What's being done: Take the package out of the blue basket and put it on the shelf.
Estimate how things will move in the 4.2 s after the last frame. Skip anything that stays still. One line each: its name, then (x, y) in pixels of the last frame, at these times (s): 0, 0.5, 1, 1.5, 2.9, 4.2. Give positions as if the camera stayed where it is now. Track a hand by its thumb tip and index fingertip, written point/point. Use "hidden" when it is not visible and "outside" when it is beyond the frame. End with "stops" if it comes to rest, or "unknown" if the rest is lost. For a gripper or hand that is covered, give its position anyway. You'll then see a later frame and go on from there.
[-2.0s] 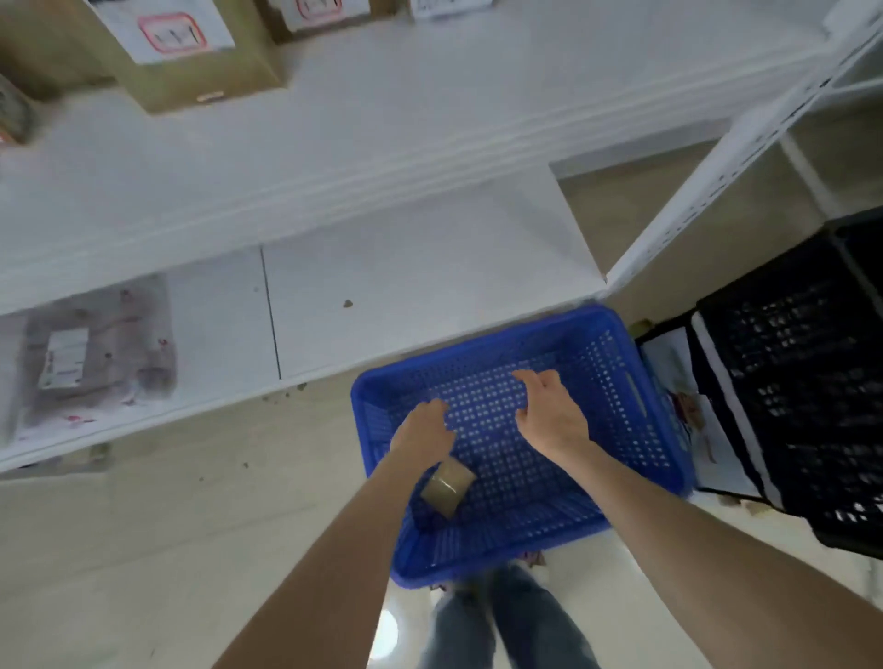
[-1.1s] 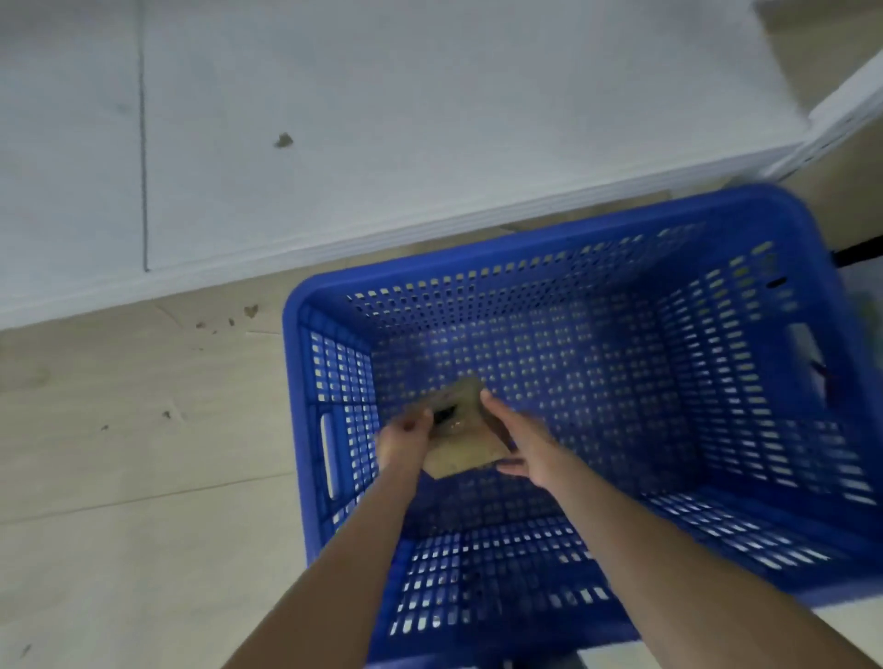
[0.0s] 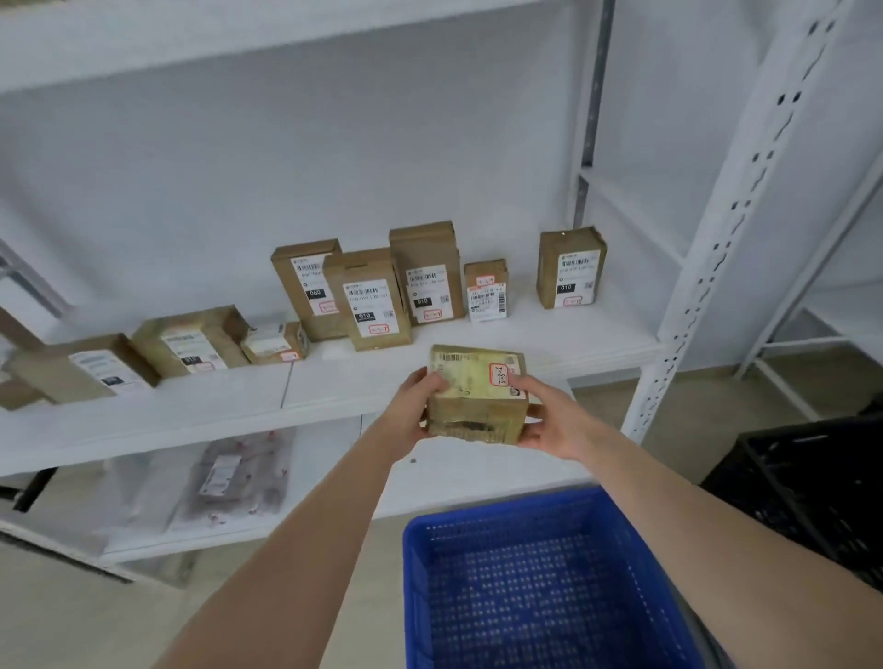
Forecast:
taped box with yellow label: (477, 395) (467, 304) (464, 285) (445, 317) (304, 353) (313, 341)
left hand: (445, 387)/(450, 377) (437, 278)/(410, 270) (458, 270)/(437, 255) (435, 307)/(412, 290) (278, 376)/(287, 357) (288, 371)/(284, 372)
right hand: (502, 381)/(499, 387) (495, 330)/(502, 320) (471, 332)/(472, 326) (450, 340)/(453, 343) (308, 386)/(324, 360) (326, 380)/(352, 347)

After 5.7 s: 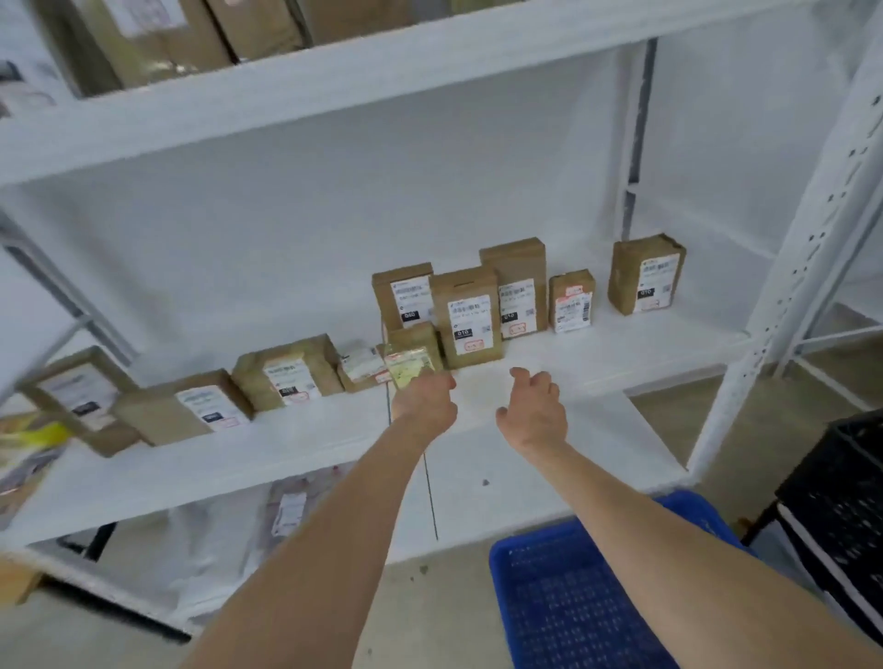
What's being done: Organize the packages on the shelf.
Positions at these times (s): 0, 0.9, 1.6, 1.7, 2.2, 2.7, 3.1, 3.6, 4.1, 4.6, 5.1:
long flat brown box: (183, 407) (183, 407) (181, 410) (186, 410) (191, 398) (191, 385) (183, 385) (177, 387) (164, 385) stops
taped box with orange-striped label: (287, 372) (287, 372) (287, 372) (287, 372) (287, 372) (287, 372) (287, 372) (287, 372) (287, 372) (262, 365) (258, 363)
left hand: (443, 398)/(451, 379) (177, 396)/(196, 386) (72, 370)/(66, 323) (77, 377)/(64, 330) (63, 369)/(75, 344) (59, 372)/(80, 345) (65, 362)/(87, 333) (60, 367)/(79, 340) (154, 376)/(168, 340) (172, 379)/(193, 351) (173, 375)/(194, 350)
right hand: (505, 404)/(517, 366) (223, 399)/(221, 361) (156, 408)/(154, 367) (152, 416)/(152, 368) (171, 402)/(153, 367) (173, 387)/(156, 352) (176, 393)/(159, 359) (170, 391)/(159, 362) (208, 383)/(237, 333) (224, 386)/(243, 337) (231, 369)/(249, 337)

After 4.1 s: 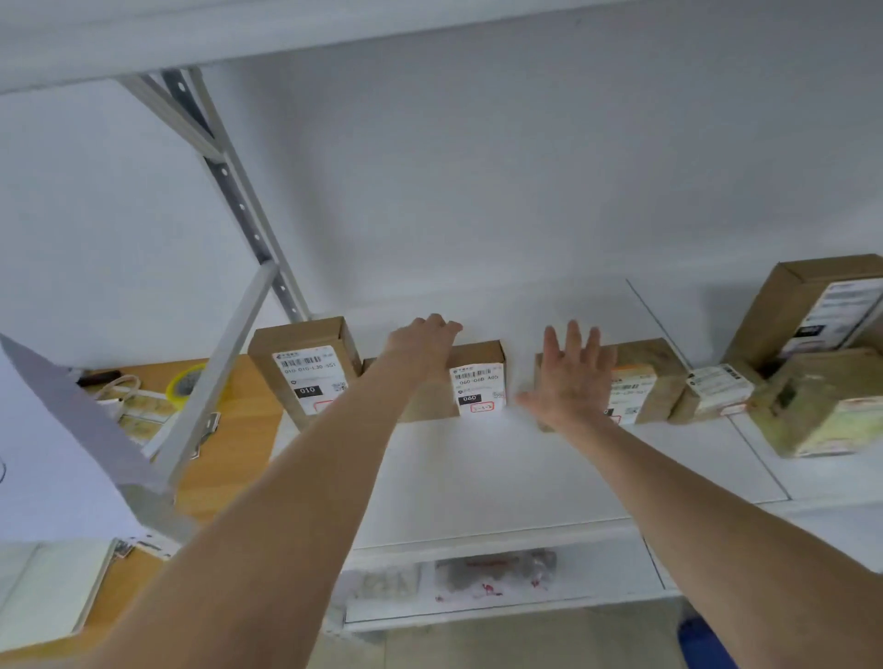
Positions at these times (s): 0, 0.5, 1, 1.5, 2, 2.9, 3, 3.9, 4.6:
taped box with yellow label: (821, 404) (821, 404) (821, 404) (821, 404) (821, 404) (821, 404) (855, 405) (766, 397) (799, 402)
long flat brown box: (439, 382) (436, 381) (431, 384) (420, 389) stops
taped box with orange-striped label: (618, 385) (573, 372) (566, 368) (565, 364) (564, 365) (551, 381) stops
tiny box with white label: (717, 392) (717, 392) (717, 392) (723, 381) (673, 370) (683, 381) (691, 381) (638, 374) (638, 374)
left hand: (451, 374)/(457, 321) (461, 378)/(478, 339) (459, 371)/(476, 337) (593, 373)/(609, 324) (592, 373)/(600, 314) (666, 357)/(668, 309) (725, 348)/(727, 297) (797, 402)/(764, 356) (828, 406)/(780, 331)
right hand: (516, 391)/(556, 325) (530, 396)/(556, 329) (543, 374)/(562, 330) (685, 410)/(705, 365) (675, 386)/(672, 343) (703, 371)/(726, 321) (755, 369)/(792, 321) outside/(876, 324) outside

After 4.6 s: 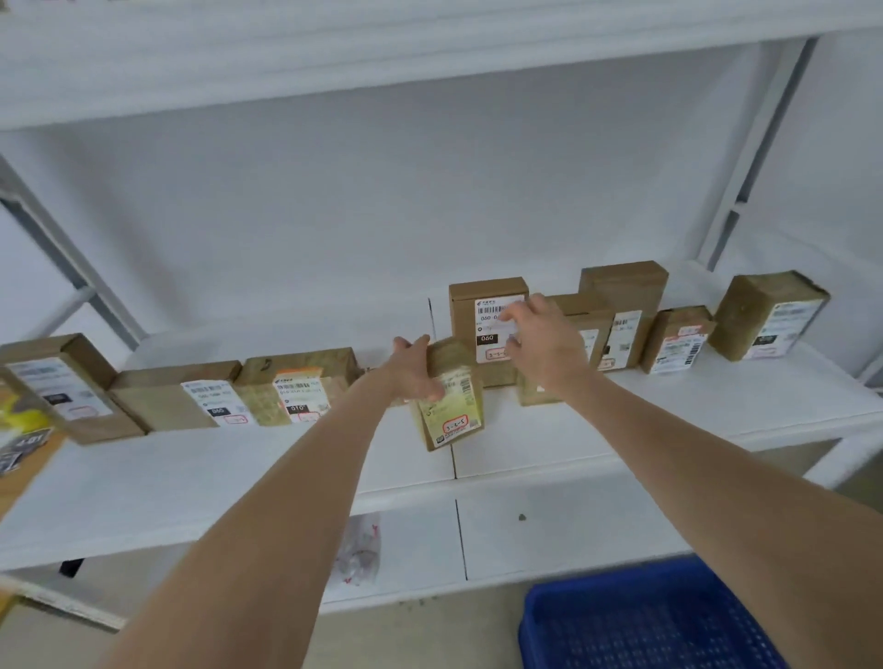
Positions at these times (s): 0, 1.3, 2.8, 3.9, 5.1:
taped box with yellow label: (448, 395) (488, 397) (452, 352) (445, 346) (445, 346)
tall brown box labeled 060: (488, 328) (507, 330) (511, 326) (505, 321) (505, 321)
tall brown box labeled 010: (566, 345) (635, 342) (648, 326) (645, 340) (585, 341)
left hand: (434, 394)/(427, 337) (487, 302)/(500, 278) (442, 359)/(448, 309) (588, 313)/(595, 278) (591, 323)/(584, 293)
right hand: (508, 336)/(503, 308) (626, 321)/(620, 285) (516, 306)/(490, 273) (682, 325)/(688, 278) (649, 288)/(614, 258)

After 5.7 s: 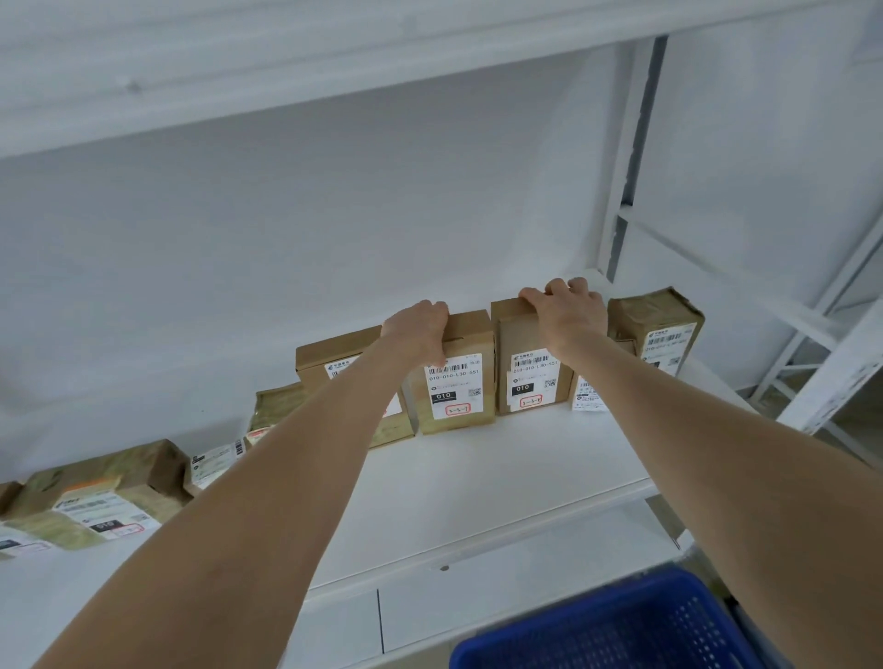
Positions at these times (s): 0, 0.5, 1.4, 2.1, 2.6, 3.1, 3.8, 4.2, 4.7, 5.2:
tall brown box labeled 010: (454, 372) (442, 369) stops
small narrow box with barcode label: (596, 382) (596, 382) (596, 382) (596, 382) (604, 365) (589, 356) (590, 355) (608, 348) stops
worn taped box with white label: (657, 331) (657, 331) (657, 331) (657, 331) (657, 331) (657, 331) (657, 331) (650, 337) (638, 337) (642, 339)
left hand: (440, 360)/(436, 324) (418, 336)/(443, 304) (415, 371)/(442, 325) (476, 377)/(487, 322) (535, 356)/(537, 292) (527, 359)/(531, 300) (531, 354)/(537, 292) (599, 378)/(618, 329) (602, 380)/(590, 329) (602, 379)/(596, 327)
right hand: (557, 329)/(527, 285) (528, 341)/(504, 295) (532, 343)/(505, 304) (565, 359)/(554, 320) (591, 371)/(578, 324) (593, 350)/(582, 329) (591, 378)/(575, 333) (644, 351)/(657, 304) (631, 360)/(638, 312) (650, 363)/(646, 305)

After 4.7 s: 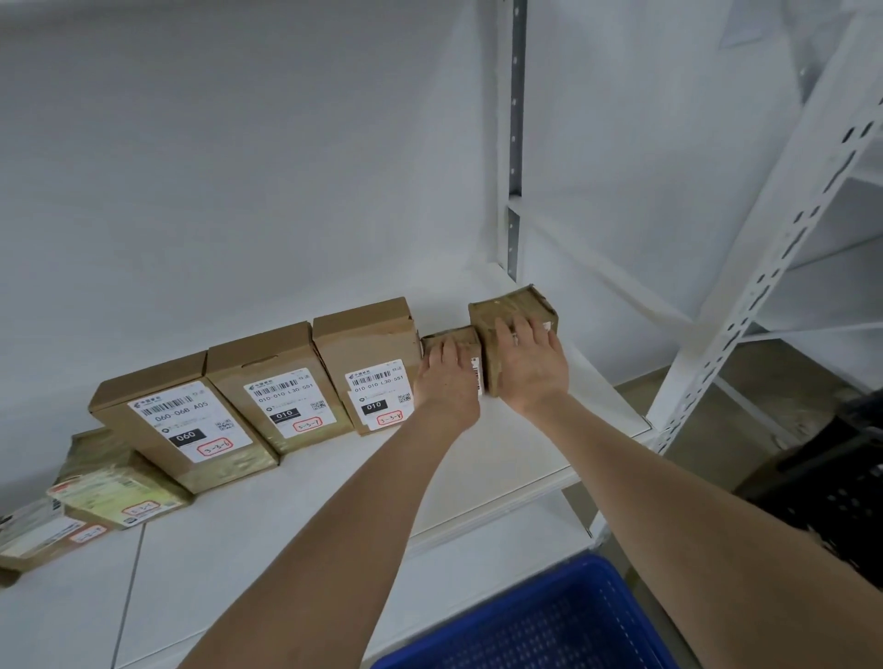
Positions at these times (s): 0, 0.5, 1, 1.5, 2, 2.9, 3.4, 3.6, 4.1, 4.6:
small narrow box with barcode label: (453, 359) (455, 361) (453, 358) (452, 360) (450, 360) (412, 405) (382, 441) (382, 441) (382, 441) hidden
left hand: (468, 390)/(456, 335) (466, 388)/(459, 332) (469, 381)/(456, 331) (458, 390)/(454, 331) (456, 390)/(451, 331) (330, 421)/(343, 380) (24, 557)/(52, 499) outside unknown
right hand: (496, 366)/(503, 313) (516, 368)/(509, 306) (511, 368)/(501, 311) (510, 370)/(497, 312) (504, 373)/(493, 314) (404, 374)/(393, 306) (165, 499)/(136, 431) outside unknown

